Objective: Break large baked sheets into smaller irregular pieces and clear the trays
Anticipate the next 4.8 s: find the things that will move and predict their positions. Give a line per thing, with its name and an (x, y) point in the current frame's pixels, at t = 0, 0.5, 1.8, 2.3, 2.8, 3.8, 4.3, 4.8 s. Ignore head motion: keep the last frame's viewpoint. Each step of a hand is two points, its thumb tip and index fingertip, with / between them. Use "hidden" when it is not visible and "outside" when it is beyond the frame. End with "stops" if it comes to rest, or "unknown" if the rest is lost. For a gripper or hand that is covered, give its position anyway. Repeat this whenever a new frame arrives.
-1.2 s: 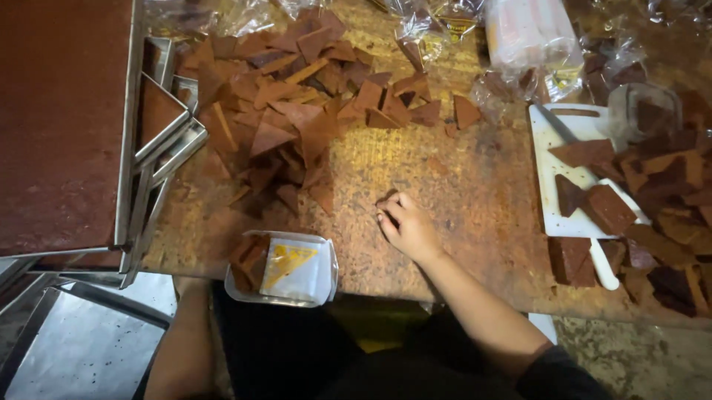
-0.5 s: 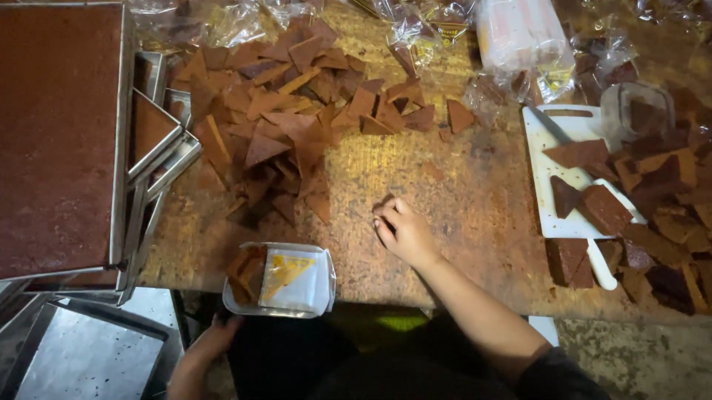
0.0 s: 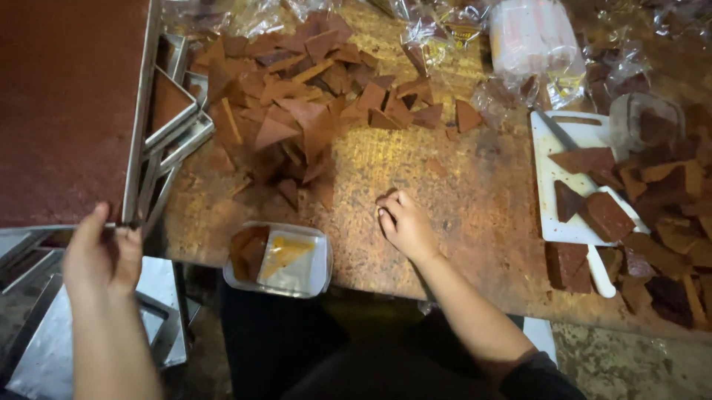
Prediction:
square metal tray with brown baked sheet: (65, 109) (70, 134) (575, 248) (497, 239) (481, 232) (451, 220) (451, 221) (503, 227)
left hand: (106, 207)/(111, 205) (136, 257)/(127, 254) (398, 348)/(421, 317) (356, 314)/(372, 295) (313, 331)/(309, 301) (276, 299)/(258, 288) (379, 340)/(382, 332) (366, 326)/(372, 321)
right hand: (384, 211)/(379, 206) (384, 211)/(381, 208) outside (632, 325)/(620, 317) unknown

